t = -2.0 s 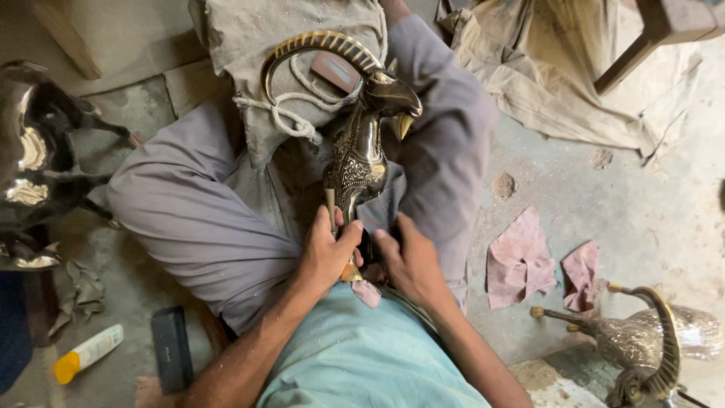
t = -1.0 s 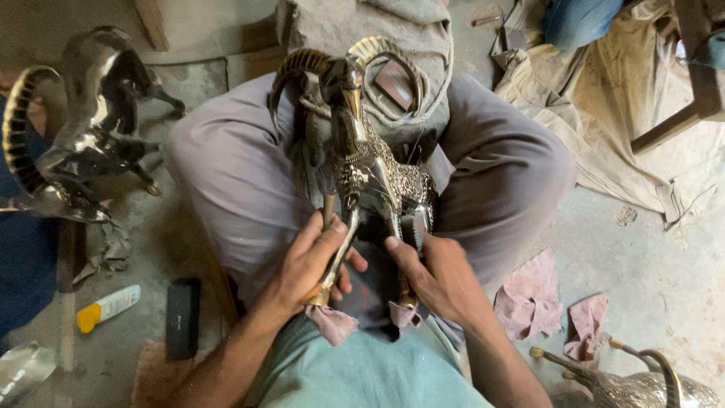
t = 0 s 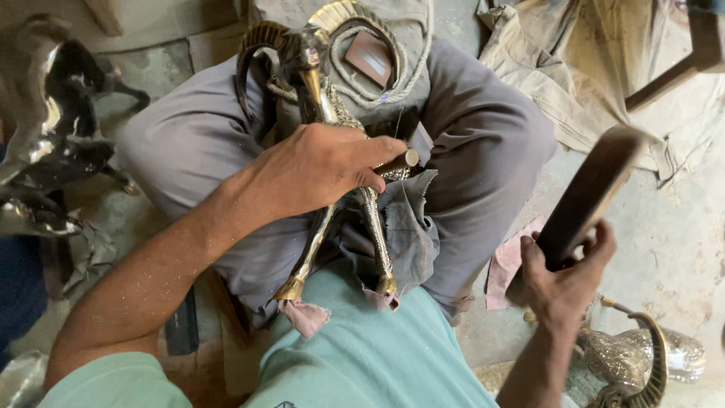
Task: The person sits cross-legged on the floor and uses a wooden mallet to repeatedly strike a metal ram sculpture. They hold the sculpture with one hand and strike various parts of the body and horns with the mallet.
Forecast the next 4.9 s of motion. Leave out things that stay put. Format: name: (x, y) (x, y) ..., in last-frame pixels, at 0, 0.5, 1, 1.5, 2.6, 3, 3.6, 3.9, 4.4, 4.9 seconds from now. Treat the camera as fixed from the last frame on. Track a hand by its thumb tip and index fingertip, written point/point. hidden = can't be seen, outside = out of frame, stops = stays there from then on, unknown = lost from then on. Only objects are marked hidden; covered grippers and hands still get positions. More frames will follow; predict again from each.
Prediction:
wooden mallet: (580, 206) (480, 200) (552, 191) (519, 198) (521, 185) (554, 171) (555, 126) (486, 156) (525, 124) (453, 140)
small engraving chisel: (397, 162) (398, 169) (403, 171) (398, 178) (392, 167) (389, 165) (381, 161) (371, 159) (364, 168) (319, 198)
left hand: (382, 179)/(400, 147) (375, 185)/(385, 170) (376, 184)/(399, 160) (371, 184)/(395, 166) (375, 189)/(387, 157) (376, 189)/(384, 156) (370, 184)/(370, 156) (370, 186)/(367, 150) (363, 190)/(359, 160) (346, 193)/(327, 188)
right hand: (529, 245)/(575, 231) (506, 243)/(528, 202) (509, 236)/(526, 200) (520, 233)/(535, 195) (532, 215)/(539, 177) (539, 199)/(544, 169) (525, 184)/(540, 158) (530, 180)/(532, 141) (510, 169)/(530, 141) (533, 144)/(518, 110)

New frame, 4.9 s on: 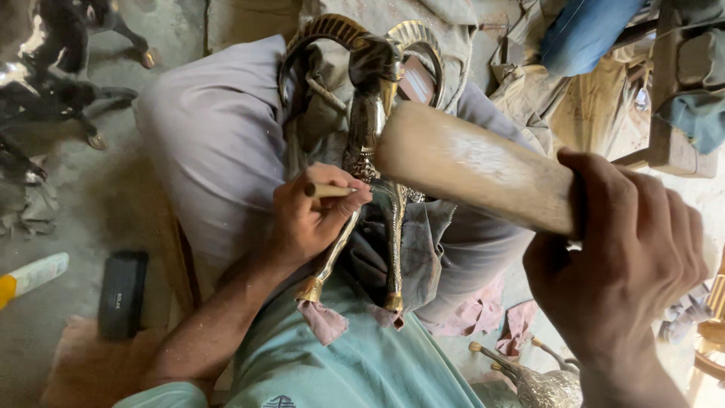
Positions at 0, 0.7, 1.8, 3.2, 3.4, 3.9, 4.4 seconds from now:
wooden mallet: (498, 176) (394, 177) (491, 180) (474, 193) (483, 192) (491, 193) (484, 184)
small engraving chisel: (333, 192) hidden (374, 191) hidden hidden hidden hidden
left hand: (363, 195)/(344, 183) (361, 202)/(360, 181) (396, 205)/(386, 190) (382, 207)/(373, 177) (387, 212)/(385, 187) (386, 206)/(378, 188) (388, 209)/(387, 186)
right hand: (575, 203)/(578, 169) (447, 153)/(445, 134) (559, 190)/(557, 174) (545, 198)/(561, 172) (546, 199)/(548, 170) (555, 207)/(558, 173) (548, 216)/(549, 164)

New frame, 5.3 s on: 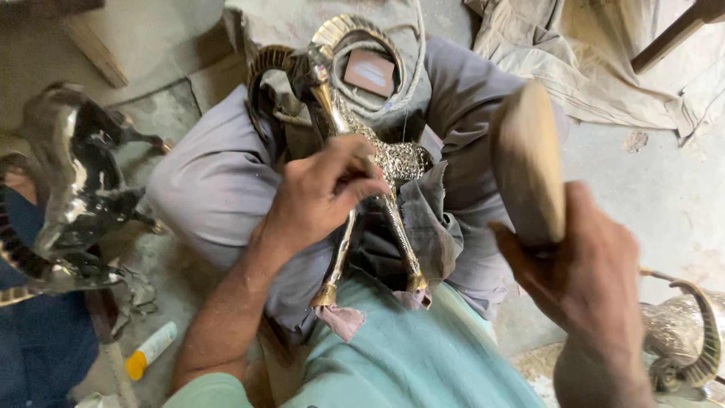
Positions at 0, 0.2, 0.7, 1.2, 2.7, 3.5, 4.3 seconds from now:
wooden mallet: (530, 176) (532, 213) (509, 225) (488, 237) (470, 227) (419, 141) (492, 75)
small engraving chisel: (365, 164) (410, 181) (425, 190) (429, 194) hidden hidden (315, 141)
left hand: (383, 186)/(372, 145) (400, 200)/(416, 166) (400, 194)/(431, 177) (401, 193)/(434, 187) (387, 190)/(417, 180) (350, 192)/(335, 167) (337, 152)/(316, 144)
right hand: (497, 227)/(542, 205) (495, 251)/(531, 234) (507, 256)/(539, 232) (488, 276)/(547, 235) (484, 265)/(527, 223) (490, 150)/(462, 92) (548, 117)/(532, 51)

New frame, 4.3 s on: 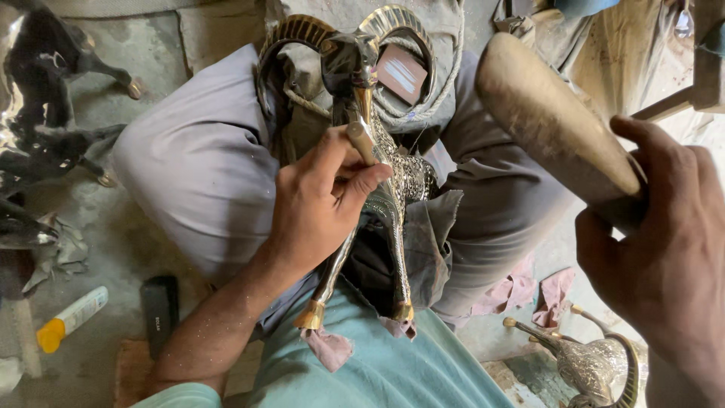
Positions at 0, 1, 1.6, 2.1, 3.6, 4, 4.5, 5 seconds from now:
wooden mallet: (572, 138) (419, 119) (338, 156) (364, 151) (373, 147) (328, 132) (302, 165) (400, 161)
left hand: (386, 167)/(365, 150) (347, 183)/(327, 165) (359, 188)/(351, 180) (355, 190)/(353, 188) (359, 188)/(353, 181) (379, 196)/(368, 188) (383, 204)/(375, 188) (386, 204)/(379, 191)
right hand: (611, 200)/(630, 133) (549, 148)/(497, 69) (378, 113)/(366, 89) (412, 115)/(405, 104) (404, 113)/(401, 91) (448, 127)/(416, 101) (468, 127)/(459, 112) (456, 144)/(450, 118)

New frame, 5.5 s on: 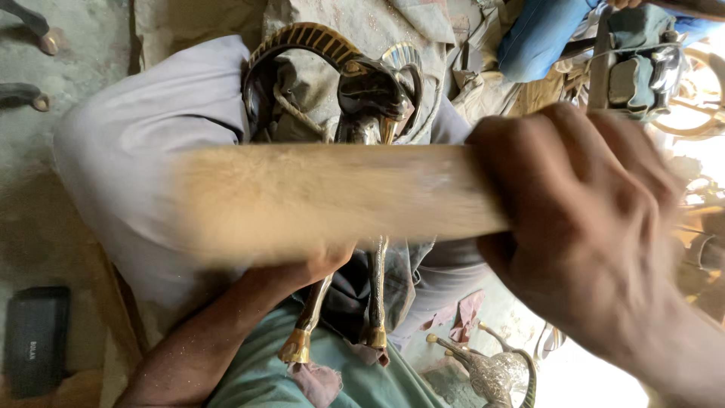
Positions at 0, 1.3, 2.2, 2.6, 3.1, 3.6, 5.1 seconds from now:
wooden mallet: (391, 195) (607, 246) (486, 275) (478, 289) (464, 287) (466, 291) (464, 274)
small engraving chisel: hidden (257, 188) (447, 235) (443, 244) (444, 242) (448, 241) hidden
left hand: (365, 219)/(359, 199) (303, 197)/(274, 177) (424, 236)/(452, 228) (425, 238)/(449, 236) (418, 247)/(448, 238) (424, 245)/(453, 240) (410, 231)/(436, 215)
right hand: (462, 179)/(486, 143) (556, 284)/(611, 251) (478, 313)/(513, 286) (474, 316)/(520, 294) (453, 325)/(510, 308) (454, 326)/(509, 310) (462, 311)/(508, 281)

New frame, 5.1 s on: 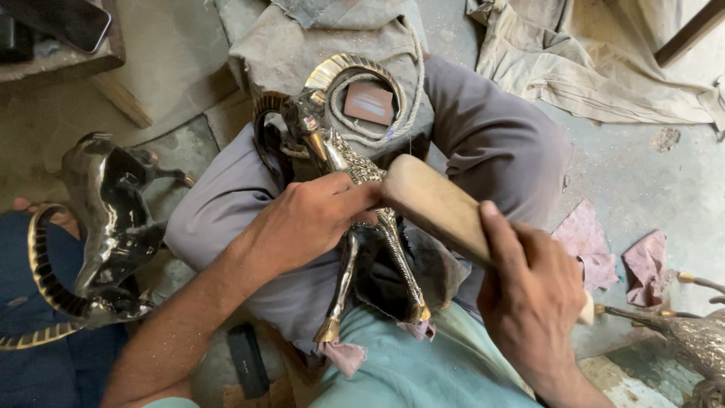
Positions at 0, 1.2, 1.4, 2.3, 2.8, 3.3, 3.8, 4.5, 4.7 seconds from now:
engraved metal ram sculpture: (357, 170) (357, 170) (357, 170) (375, 198) (443, 187) (413, 210) (408, 234) stops
wooden mallet: (467, 224) (609, 220) (551, 295) hidden hidden hidden hidden hidden hidden
small engraving chisel: hidden (228, 207) (220, 165) (270, 46) (311, 258) (421, 343) (369, 289) (351, 261) (350, 229)
left hand: (370, 214)/(385, 189) (255, 207)/(235, 192) (245, 177)/(230, 165) (278, 61)/(269, 69) (325, 271)/(330, 254) (427, 367)/(422, 331) (365, 292)/(366, 285) (362, 270)/(359, 268) (371, 244)/(361, 231)
right hand: (497, 262)/(510, 210) (560, 237)/(579, 231) (536, 256)/(549, 256) (458, 291)/(451, 253) (533, 16)/(547, 10) (409, 116)/(422, 126) (405, 146)/(429, 147) (600, 51)/(596, 59) (557, 193)/(558, 188)

